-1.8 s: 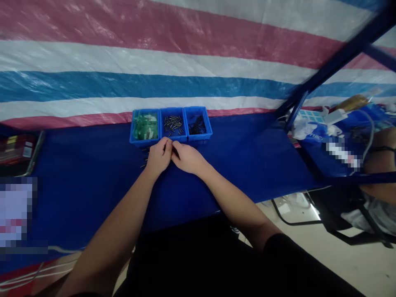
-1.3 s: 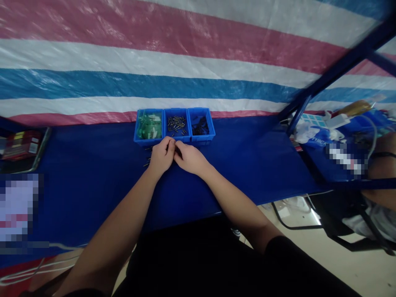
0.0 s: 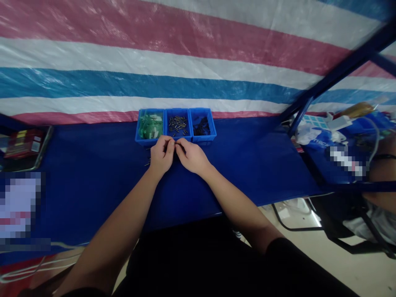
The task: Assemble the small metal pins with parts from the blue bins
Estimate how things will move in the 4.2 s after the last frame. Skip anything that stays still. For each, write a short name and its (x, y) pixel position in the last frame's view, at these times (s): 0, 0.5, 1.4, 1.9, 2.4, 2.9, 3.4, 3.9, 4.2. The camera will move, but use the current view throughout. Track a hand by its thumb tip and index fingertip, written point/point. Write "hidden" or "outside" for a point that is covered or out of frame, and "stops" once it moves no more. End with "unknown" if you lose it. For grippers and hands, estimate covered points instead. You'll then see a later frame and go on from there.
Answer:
left hand: (174, 140)/(172, 144) (173, 139)/(168, 151) (178, 144)/(174, 140) (175, 141)/(174, 138) (174, 140)/(174, 141) (174, 141)/(175, 141) (176, 143)/(175, 139) (176, 143)/(176, 141) (176, 143)/(177, 142)
right hand: (176, 146)/(175, 148) (175, 148)/(173, 147) (176, 141)/(176, 143) (178, 141)/(175, 138) (177, 141)/(175, 138) (178, 141)/(175, 139) (178, 139)/(179, 145) stops

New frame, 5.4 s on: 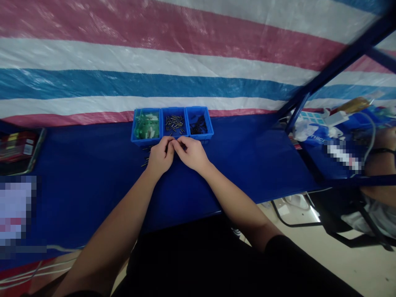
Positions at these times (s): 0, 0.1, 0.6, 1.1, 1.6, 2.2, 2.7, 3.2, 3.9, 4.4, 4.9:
right hand: (172, 142)/(176, 149) (172, 142)/(176, 149) (172, 142)/(176, 149) (172, 142)/(176, 150) (171, 143)/(175, 150) (172, 143)/(176, 150) (172, 144)/(176, 151) (173, 144)/(176, 151) (173, 144)/(178, 151) (174, 143)/(176, 149) (174, 142)/(175, 140)

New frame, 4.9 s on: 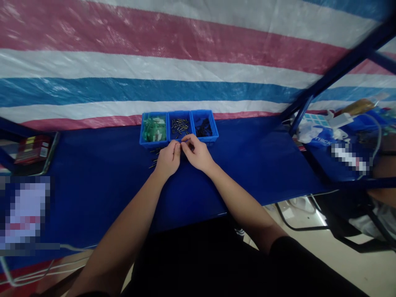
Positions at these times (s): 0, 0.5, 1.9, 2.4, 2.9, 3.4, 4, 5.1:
left hand: (179, 145)/(180, 150) (176, 142)/(177, 154) (182, 147)/(182, 146) (178, 144)/(178, 142) (178, 143)/(179, 147) (181, 146)/(182, 147) (178, 142)/(177, 151) (183, 148)/(181, 143)
right hand: (181, 144)/(182, 143) (180, 145)/(181, 148) (184, 143)/(183, 140) (181, 147)/(180, 144) (181, 145)/(180, 146) (183, 142)/(186, 151) (181, 147)/(179, 146) (181, 143)/(184, 138)

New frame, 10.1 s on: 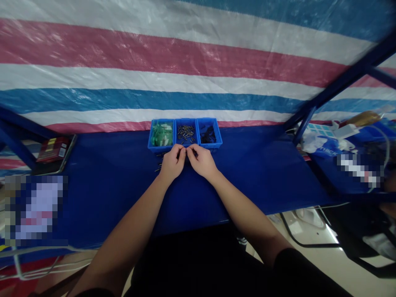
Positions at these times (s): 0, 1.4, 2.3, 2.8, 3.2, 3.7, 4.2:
right hand: (187, 149)/(186, 153) (187, 153)/(185, 155) (187, 156)/(185, 156) stops

